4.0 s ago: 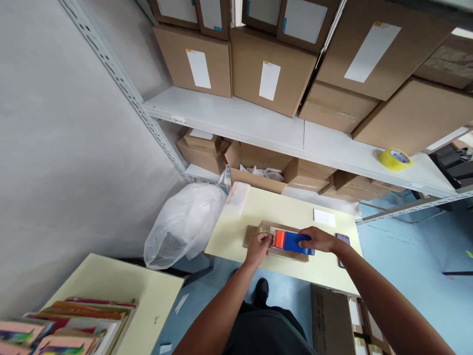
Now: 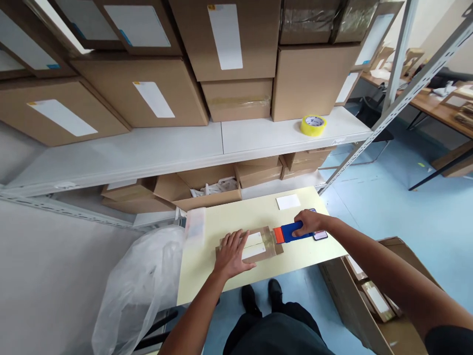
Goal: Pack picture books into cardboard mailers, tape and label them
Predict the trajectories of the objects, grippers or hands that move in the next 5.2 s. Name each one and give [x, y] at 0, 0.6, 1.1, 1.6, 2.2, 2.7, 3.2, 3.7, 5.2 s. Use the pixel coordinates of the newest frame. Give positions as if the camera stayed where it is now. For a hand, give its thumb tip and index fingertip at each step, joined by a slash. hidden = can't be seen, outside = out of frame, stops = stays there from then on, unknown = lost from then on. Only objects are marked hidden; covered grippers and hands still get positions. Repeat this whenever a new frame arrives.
left hand: [253, 265]/[249, 232] [251, 264]/[255, 238] [251, 263]/[256, 239] [251, 262]/[255, 239] [251, 262]/[255, 239] [229, 248]/[220, 242] [223, 256]/[222, 254] [224, 243]/[230, 241] [231, 277]/[239, 274]
right hand: [294, 237]/[300, 232] [302, 237]/[308, 232] [290, 242]/[294, 232] [287, 234]/[288, 234] [264, 255]/[271, 233] [269, 245]/[267, 240] [277, 257]/[269, 249] [269, 245]/[270, 238] [259, 236]/[257, 220]

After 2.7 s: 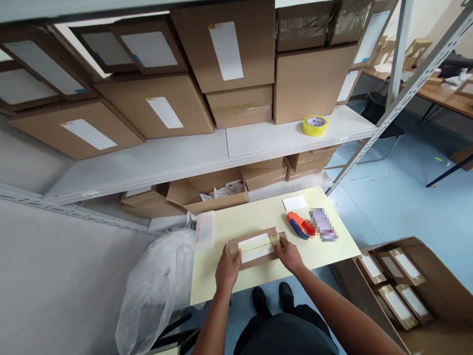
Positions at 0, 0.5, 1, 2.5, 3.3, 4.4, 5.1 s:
pink-white wrapped book packet: [205, 230] [205, 230] [205, 230] [205, 230] [207, 232] [231, 221] [257, 244]
left hand: [238, 249]/[229, 243] [232, 257]/[232, 255] [232, 244]/[238, 242] [240, 277]/[248, 274] [208, 235]/[197, 236] [225, 227]/[221, 217] [240, 244]/[240, 234]
right hand: [277, 245]/[275, 241] [285, 258]/[276, 250] [276, 246]/[277, 239] [266, 237]/[264, 221] [274, 251]/[269, 238] [276, 257]/[269, 249] [278, 251]/[279, 236]

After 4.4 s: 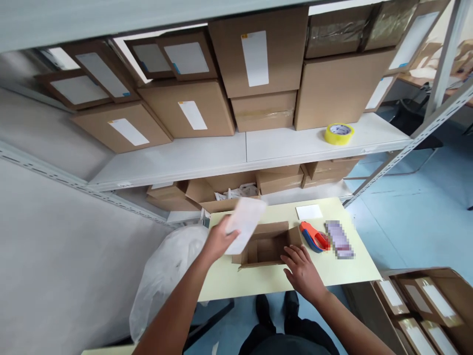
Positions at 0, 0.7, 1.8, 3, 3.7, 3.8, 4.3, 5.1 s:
orange and blue tape dispenser: [314, 237] [314, 237] [314, 237] [302, 228] [270, 246] [271, 247] [267, 246] [266, 245]
pink-white wrapped book packet: [245, 224] [268, 251] hidden hidden hidden hidden hidden hidden
left hand: [238, 230]/[235, 219] [251, 248]/[252, 237] [244, 253]/[240, 234] [250, 256]/[245, 240] [242, 253]/[247, 246] [246, 251]/[254, 251] [238, 252]/[244, 249] [241, 247]/[245, 247]
right hand: [287, 267]/[280, 258] [289, 261]/[291, 245] [281, 241]/[281, 239] [305, 237]/[306, 237] [275, 247]/[280, 247] [275, 249]/[280, 248] [272, 249]/[276, 248] [267, 247]/[274, 245]

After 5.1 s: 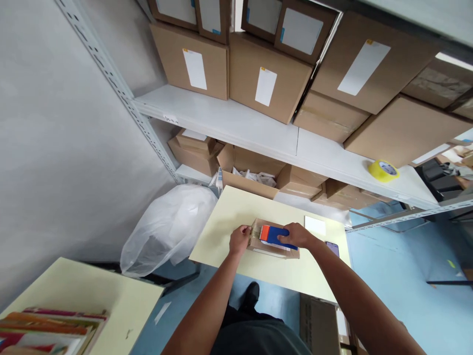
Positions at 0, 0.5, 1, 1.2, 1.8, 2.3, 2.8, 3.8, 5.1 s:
small cardboard box with white labels: [273, 242] [275, 242] [275, 240] [274, 238] [276, 238] [274, 237] [274, 238] [276, 237] [255, 245]
orange and blue tape dispenser: [276, 236] [276, 235] [283, 235] [299, 238] [317, 244] [323, 251] [307, 260] [312, 250] [312, 250]
left hand: [249, 228]/[251, 229] [260, 241]/[253, 223] [262, 249]/[263, 220] [260, 247]/[263, 219] [265, 252]/[273, 224] [264, 250]/[278, 230] [264, 247]/[278, 231] [266, 250]/[279, 232] [244, 232]/[236, 231]
right hand: [278, 238]/[284, 239] [272, 238]/[281, 237] [279, 246]/[283, 239] [296, 247]/[300, 243] [315, 252]/[317, 250] [324, 257]/[323, 255] [304, 257]/[306, 256] [284, 247]/[295, 235] [293, 250]/[296, 240]

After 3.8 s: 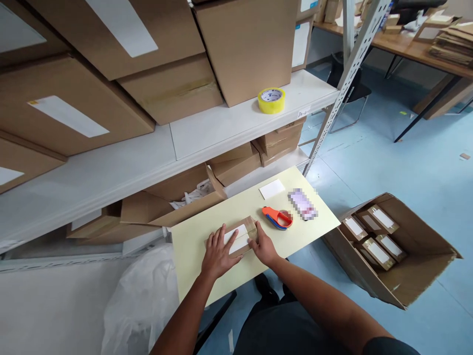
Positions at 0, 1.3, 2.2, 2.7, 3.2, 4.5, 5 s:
small cardboard box with white labels: [236, 240] [230, 258] [222, 257] [224, 255] [224, 255] [224, 261] [222, 270]
orange and blue tape dispenser: [277, 218] [277, 218] [266, 240] [268, 256] [267, 250] [257, 247] [261, 254]
left hand: [239, 254]/[238, 231] [206, 262]/[206, 262] [214, 255]/[215, 245] [246, 242]/[250, 245] [234, 220]/[237, 224] [238, 224]/[237, 224] [229, 227]/[229, 235]
right hand: [249, 241]/[254, 220] [259, 235]/[259, 222] [275, 253]/[276, 252] [280, 269]/[274, 258] [272, 255]/[275, 258] [257, 238]/[257, 249] [261, 241]/[258, 252]

